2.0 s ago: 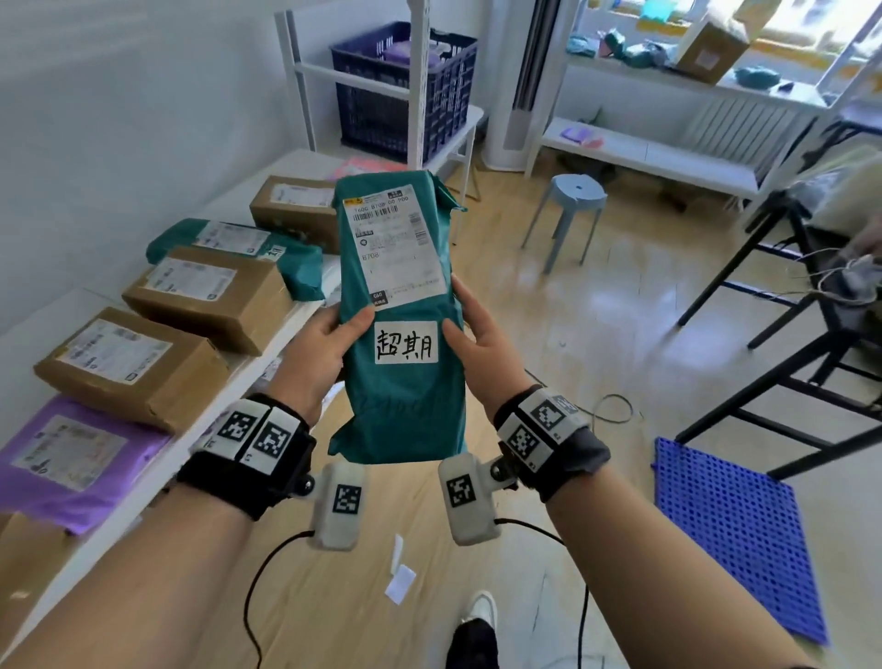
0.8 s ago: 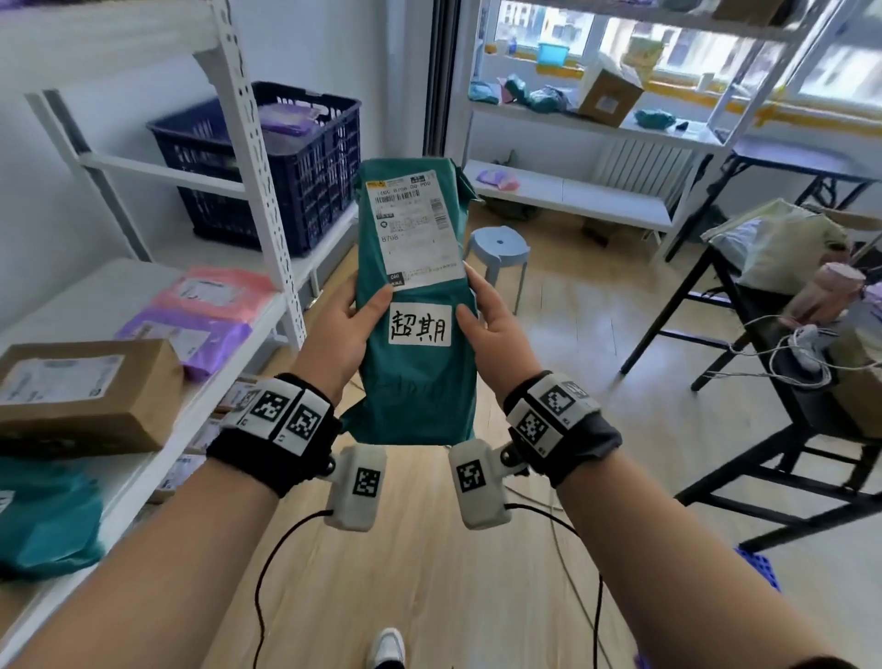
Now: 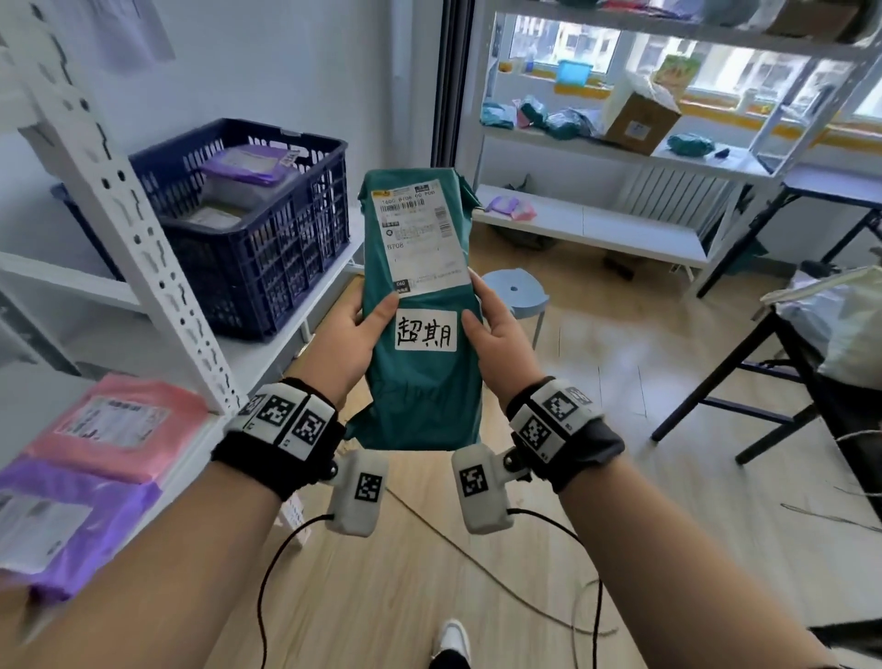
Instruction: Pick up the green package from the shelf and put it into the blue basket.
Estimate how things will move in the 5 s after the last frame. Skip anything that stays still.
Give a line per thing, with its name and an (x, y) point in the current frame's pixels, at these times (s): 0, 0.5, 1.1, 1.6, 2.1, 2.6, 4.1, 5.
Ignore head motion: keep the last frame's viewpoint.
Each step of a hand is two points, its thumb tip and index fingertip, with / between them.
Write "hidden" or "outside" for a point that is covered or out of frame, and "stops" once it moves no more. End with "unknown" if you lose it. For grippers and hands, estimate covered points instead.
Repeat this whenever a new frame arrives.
green package: (420, 310) (410, 205) (333, 113) (243, 77) (210, 121) (215, 155) (243, 199) (245, 206)
left hand: (397, 286)/(397, 274) (389, 189)/(386, 188) (314, 102)/(312, 102) (217, 75)/(213, 78) (184, 117)/(177, 122) (195, 154)/(185, 157) (214, 193)/(183, 195) (226, 201)/(198, 197)
right hand: (462, 313)/(463, 268) (439, 209)/(436, 180) (354, 122)/(350, 99) (253, 89)/(238, 70) (214, 130)/(191, 117) (221, 160)/(201, 151) (237, 194)/(212, 183) (239, 197)/(227, 199)

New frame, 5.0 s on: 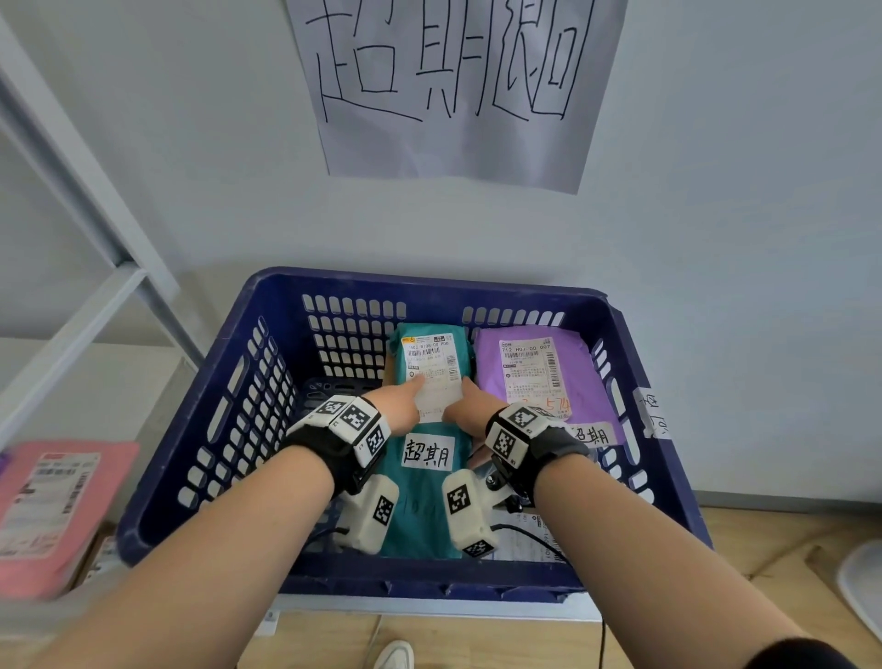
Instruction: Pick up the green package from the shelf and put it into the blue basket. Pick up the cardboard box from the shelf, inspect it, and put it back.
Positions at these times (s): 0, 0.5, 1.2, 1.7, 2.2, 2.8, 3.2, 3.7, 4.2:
green package: (429, 435) (427, 438) (410, 441) (410, 441) (410, 441) (410, 441) hidden hidden hidden
left hand: (415, 408)/(414, 367) (423, 383)/(427, 351) (380, 341)/(368, 281) (281, 494)/(258, 394) outside unknown
right hand: (447, 413)/(454, 391) (442, 386)/(448, 360) (440, 353)/(446, 285) (338, 482)/(348, 370) outside unknown

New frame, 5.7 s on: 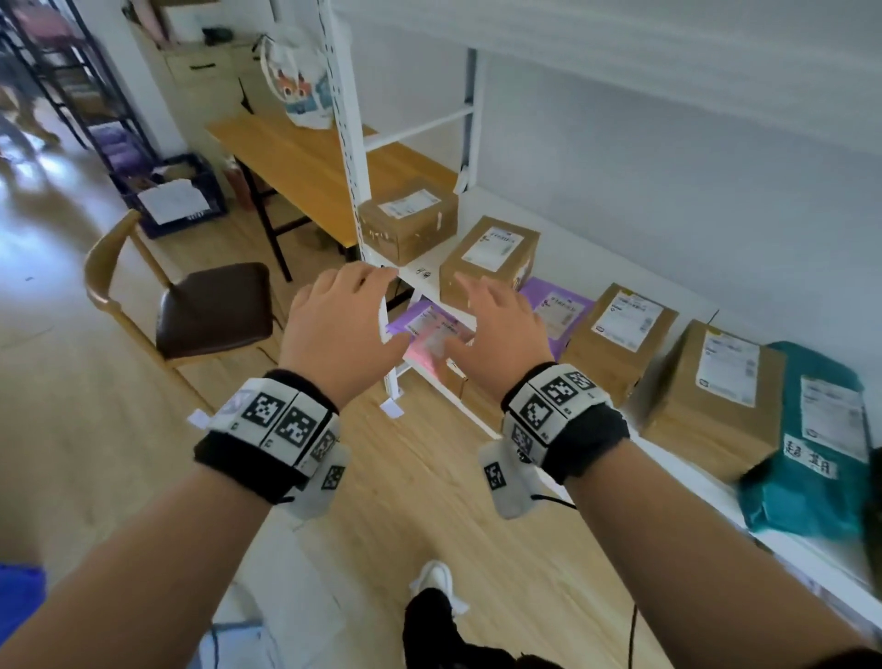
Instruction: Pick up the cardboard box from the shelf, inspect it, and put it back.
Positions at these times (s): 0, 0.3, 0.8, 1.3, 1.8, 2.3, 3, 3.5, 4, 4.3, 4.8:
cardboard box with blue-marked label: (488, 259) (488, 259) (488, 259) (488, 259) (488, 259) (492, 260) (499, 239) (498, 214) (498, 239) stops
left hand: (407, 327)/(390, 269) (403, 246)/(389, 195) (421, 210)/(421, 172) (447, 212)/(461, 181) (458, 254)/(469, 221) (464, 280)/(468, 243) (455, 265)/(469, 216) (447, 234)/(456, 185) (433, 260)/(455, 201) (433, 262)/(446, 221) (438, 248)/(448, 216)
right hand: (451, 329)/(460, 270) (431, 250)/(444, 200) (448, 224)/(467, 188) (477, 232)/(509, 207) (485, 268)/(521, 250) (488, 277)/(525, 268) (481, 264)/(531, 254) (478, 247)/(528, 228) (478, 268)/(527, 247) (477, 278)/(522, 255) (495, 279)/(526, 257)

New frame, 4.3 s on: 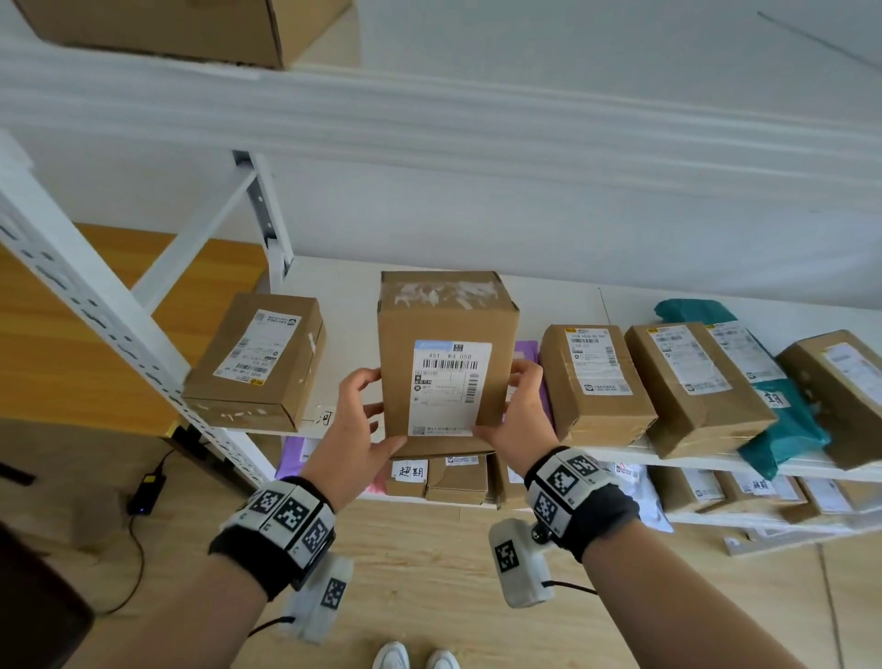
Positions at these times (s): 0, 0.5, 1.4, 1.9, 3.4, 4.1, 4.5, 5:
cardboard box with blue-marked label: (446, 364) (456, 364) (434, 343) (400, 344) (433, 372) (413, 337) (414, 342) (394, 327)
left hand: (401, 439)/(381, 375) (407, 424)/(391, 373) (389, 372)/(375, 333) (333, 365)/(336, 334) (373, 328)/(387, 322) (377, 391)/(360, 325) (373, 397)/(357, 337) (357, 380)/(342, 319)
right hand: (469, 425)/(502, 368) (491, 415)/(509, 369) (460, 388)/(485, 336) (418, 421)/(445, 339) (486, 340)/(467, 351) (454, 392)/(473, 342) (454, 397)/(474, 349) (437, 382)/(453, 336)

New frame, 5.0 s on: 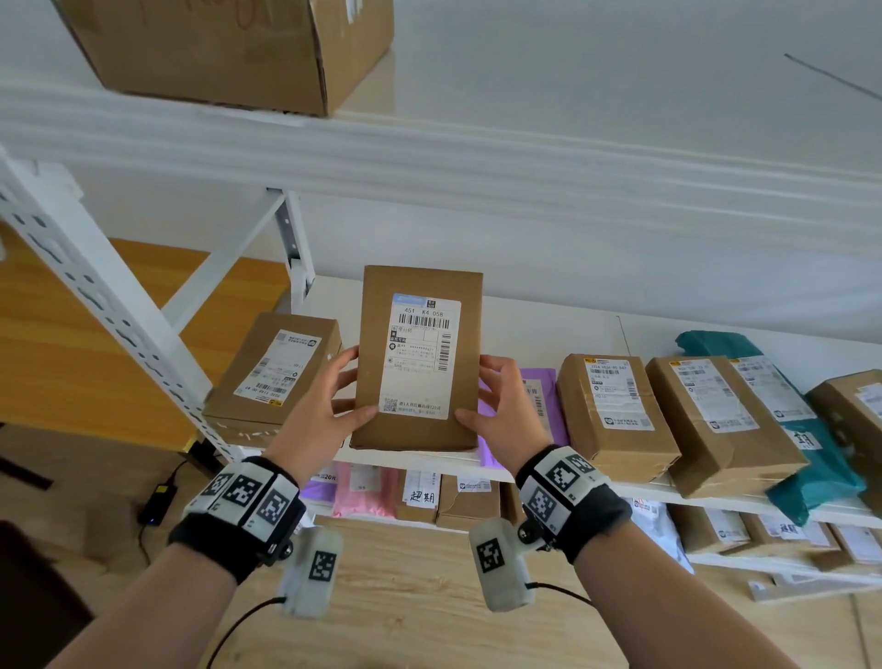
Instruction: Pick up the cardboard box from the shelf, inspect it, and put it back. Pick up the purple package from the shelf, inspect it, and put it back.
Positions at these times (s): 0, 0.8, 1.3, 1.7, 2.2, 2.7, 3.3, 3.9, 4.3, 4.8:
cardboard box with blue-marked label: (418, 359) (403, 376) (395, 383) stops
left hand: (376, 407)/(364, 346) (364, 398)/(354, 357) (358, 401)/(348, 364) (355, 397)/(347, 364) (354, 397)/(345, 364) (357, 396)/(345, 365) (404, 390)/(393, 347) (485, 392)/(474, 343) (533, 401)/(518, 351) (535, 437)/(508, 394)
right hand: (456, 412)/(474, 366) (435, 411)/(447, 373) (426, 414)/(435, 379) (424, 409)/(436, 378) (421, 409)/(436, 378) (424, 401)/(442, 377) (424, 398)/(432, 359) (512, 406)/(533, 360) (560, 409)/(575, 362) (553, 437)/(559, 389)

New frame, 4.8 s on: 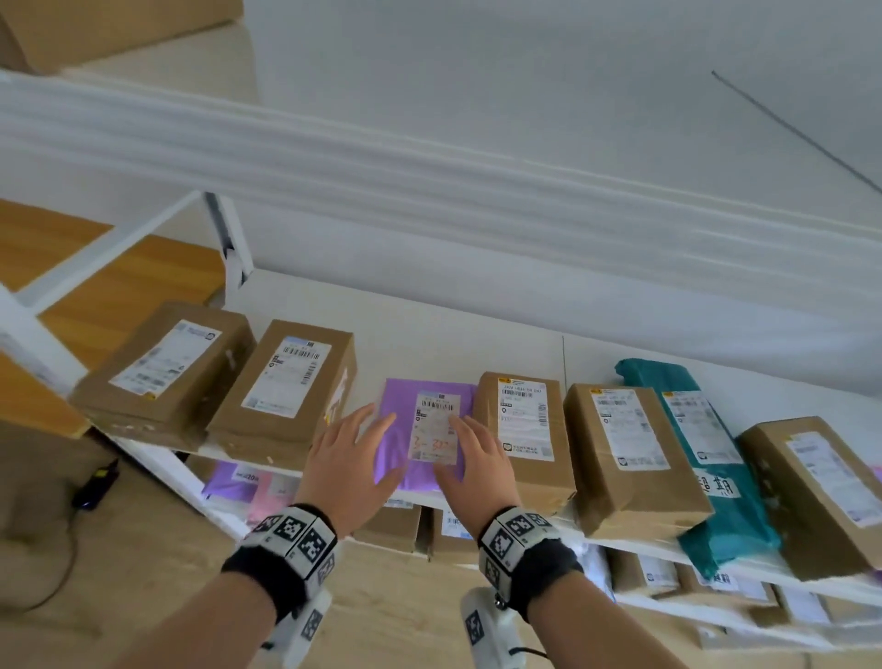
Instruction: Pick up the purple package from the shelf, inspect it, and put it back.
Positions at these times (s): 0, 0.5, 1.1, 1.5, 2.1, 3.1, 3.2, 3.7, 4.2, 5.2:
purple package: (426, 430) (426, 430) (395, 439) (396, 446) (403, 445) (408, 376) (411, 362) (422, 337) (422, 347) (410, 371)
left hand: (407, 459)/(392, 409) (419, 478)/(401, 431) (386, 487)/(389, 451) (384, 474)/(392, 448) (368, 470)/(385, 433) (382, 413)/(353, 333) (387, 399)/(353, 313) (385, 384)/(342, 291) (389, 393)/(335, 298) (362, 373)/(354, 370)
right hand: (434, 460)/(452, 409) (411, 476)/(436, 432) (409, 472)/(424, 448) (423, 483)/(440, 448) (432, 470)/(446, 425) (451, 421)/(480, 357) (457, 411)/(488, 347) (469, 397)/(497, 332) (476, 394)/(502, 341) (475, 393)/(468, 403)

